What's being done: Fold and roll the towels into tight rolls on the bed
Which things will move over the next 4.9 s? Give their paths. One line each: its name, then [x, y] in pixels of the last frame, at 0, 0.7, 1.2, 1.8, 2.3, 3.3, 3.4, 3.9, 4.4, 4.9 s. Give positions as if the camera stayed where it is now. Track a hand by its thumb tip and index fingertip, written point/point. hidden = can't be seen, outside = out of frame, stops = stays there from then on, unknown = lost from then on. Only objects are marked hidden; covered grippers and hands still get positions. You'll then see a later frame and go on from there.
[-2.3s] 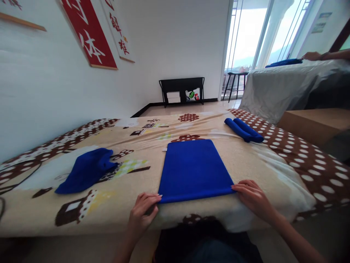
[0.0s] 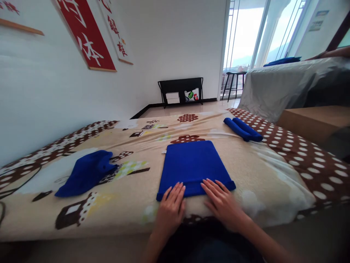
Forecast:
left hand: [182, 202]/[187, 187] [157, 201]/[162, 194] [157, 200]/[160, 200] [175, 198]/[177, 185] [177, 190]/[177, 179] [163, 198]/[170, 189] [163, 195]/[169, 188] [164, 194]/[169, 188] [162, 193]/[169, 185] [158, 197]/[165, 189]
right hand: [208, 201]/[201, 185] [233, 192]/[227, 185] [236, 188]/[232, 189] [220, 189]/[215, 179] [219, 184]/[218, 172] [230, 187]/[221, 182] [229, 184]/[221, 181] [229, 184]/[222, 179] [229, 183]/[222, 178] [230, 185]/[223, 181]

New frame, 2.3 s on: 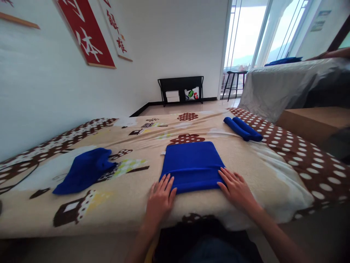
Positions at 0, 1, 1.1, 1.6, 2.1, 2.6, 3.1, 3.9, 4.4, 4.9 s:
left hand: [176, 189]/[176, 178] [161, 197]/[169, 188] [161, 193]/[168, 187] [162, 193]/[168, 186] [161, 192]/[167, 183] [157, 196]/[163, 188] [172, 188]/[173, 179] [190, 180]/[194, 172] [188, 177]/[192, 167] [160, 194]/[167, 184]
right hand: [218, 183]/[217, 171] [229, 186]/[220, 181] [227, 183]/[220, 180] [228, 183]/[221, 178] [228, 182]/[221, 177] [229, 184]/[222, 180] [217, 182]/[215, 172] [195, 182]/[194, 173] [196, 179]/[193, 171] [226, 180]/[219, 173]

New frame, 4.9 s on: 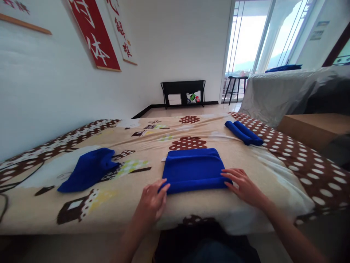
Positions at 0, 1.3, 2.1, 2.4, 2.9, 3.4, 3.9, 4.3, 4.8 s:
left hand: [163, 194]/[170, 185] [179, 191]/[180, 177] [176, 177]/[176, 171] [191, 175]/[193, 168] [189, 170]/[189, 161] [170, 178]/[174, 171] [167, 183]/[173, 175] [184, 186]/[192, 172] [171, 186]/[177, 177]
right hand: [227, 183]/[220, 176] [212, 189]/[208, 174] [213, 173]/[212, 168] [203, 171]/[201, 167] [200, 169]/[197, 161] [220, 173]/[215, 167] [225, 178]/[217, 171] [209, 185]/[198, 172] [225, 182]/[217, 175]

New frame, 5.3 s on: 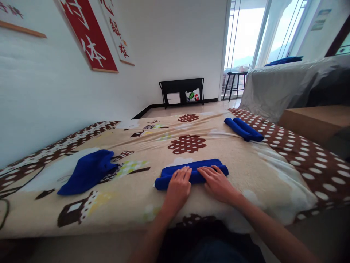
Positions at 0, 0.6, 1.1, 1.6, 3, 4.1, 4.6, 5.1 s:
blue towel: [192, 173] [192, 172] [191, 172] [192, 168] [201, 143] [248, 131] [250, 107] [242, 121]
left hand: [187, 179]/[192, 169] [169, 187]/[175, 175] [174, 174]/[181, 166] [172, 178]/[175, 167] [214, 186]/[210, 176] [195, 168]/[194, 158] unknown
right hand: [207, 179]/[198, 168] [221, 175]/[212, 166] [210, 171]/[203, 164] [215, 170]/[209, 160] [192, 128]/[194, 120] [253, 105]/[248, 97] [256, 78]/[267, 76] [249, 134]/[249, 131]

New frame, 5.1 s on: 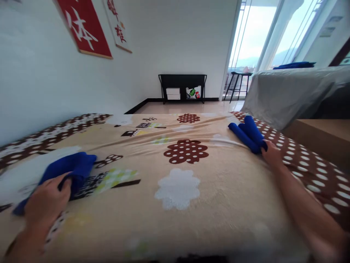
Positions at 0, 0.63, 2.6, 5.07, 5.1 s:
blue towel: [65, 175] [177, 192] [186, 143] [187, 191] [187, 191]
left hand: [72, 177]/[73, 179] [201, 176]/[202, 171] [89, 123]/[83, 128] [66, 221]/[66, 222] [69, 217]/[71, 212]
right hand: [260, 148]/[260, 144] [203, 181]/[202, 188] [290, 112]/[288, 108] [301, 207]/[300, 206] [298, 202]/[297, 201]

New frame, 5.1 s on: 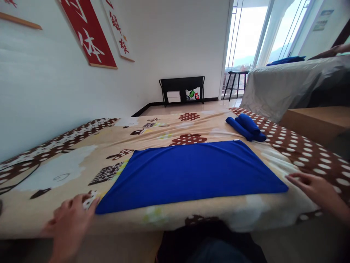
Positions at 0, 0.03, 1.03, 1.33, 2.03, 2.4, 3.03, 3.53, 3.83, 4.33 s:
left hand: [99, 192]/[97, 195] [101, 188]/[101, 187] [178, 151]/[179, 144] [177, 152]/[176, 146] [186, 150]/[187, 143] [187, 154]/[185, 147] [143, 152]/[139, 150] [124, 198]/[124, 185] [109, 207]/[112, 192] [190, 184]/[192, 171]
right hand: [284, 176]/[285, 176] [282, 171]/[282, 172] [206, 147]/[204, 141] [205, 149]/[203, 144] [190, 152]/[190, 146] [198, 151]/[196, 146] [235, 145]/[235, 140] [265, 187]/[259, 171] [279, 189]/[272, 173] [201, 182]/[195, 172]

